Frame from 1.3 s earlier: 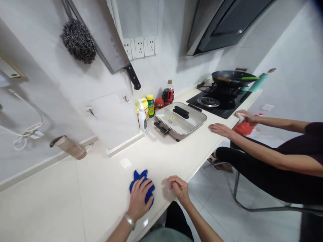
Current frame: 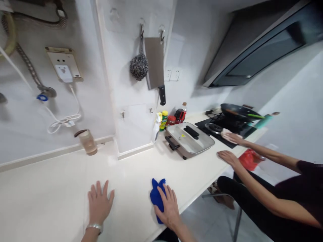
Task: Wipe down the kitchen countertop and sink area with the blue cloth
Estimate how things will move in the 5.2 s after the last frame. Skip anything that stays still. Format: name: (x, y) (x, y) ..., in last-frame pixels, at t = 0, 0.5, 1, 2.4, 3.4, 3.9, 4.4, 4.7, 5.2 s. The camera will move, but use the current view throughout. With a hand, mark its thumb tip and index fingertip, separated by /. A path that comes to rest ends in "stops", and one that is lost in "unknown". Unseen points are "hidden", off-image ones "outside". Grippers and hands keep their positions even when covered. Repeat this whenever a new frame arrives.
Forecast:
blue cloth: (159, 198) (197, 178) (195, 172) hidden hidden hidden hidden (122, 178) (177, 182)
right hand: (158, 205)/(159, 188) (194, 179)/(200, 172) (189, 174)/(194, 165) (187, 188)/(181, 185) unknown

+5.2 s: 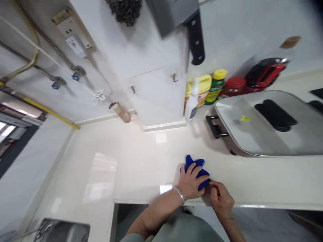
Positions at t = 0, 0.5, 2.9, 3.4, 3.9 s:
blue cloth: (197, 172) (120, 192) hidden hidden (127, 154)
left hand: (204, 190)/(207, 178) (129, 196)/(128, 186) unknown
right hand: (212, 187)/(209, 184) (207, 189)/(205, 184) (261, 182)/(266, 175) outside (281, 177)/(271, 169)

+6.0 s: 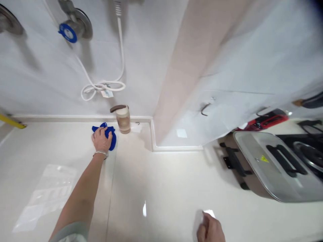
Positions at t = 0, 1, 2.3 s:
blue cloth: (104, 135) outside outside
left hand: (111, 132)/(107, 128) outside outside
right hand: (204, 225)/(204, 214) (208, 237)/(201, 223) (206, 232)/(199, 223)

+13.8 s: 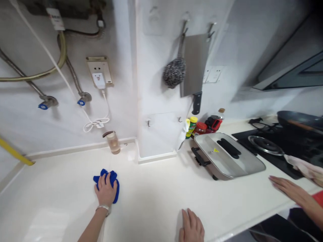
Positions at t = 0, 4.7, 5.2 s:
blue cloth: (107, 184) hidden (181, 195)

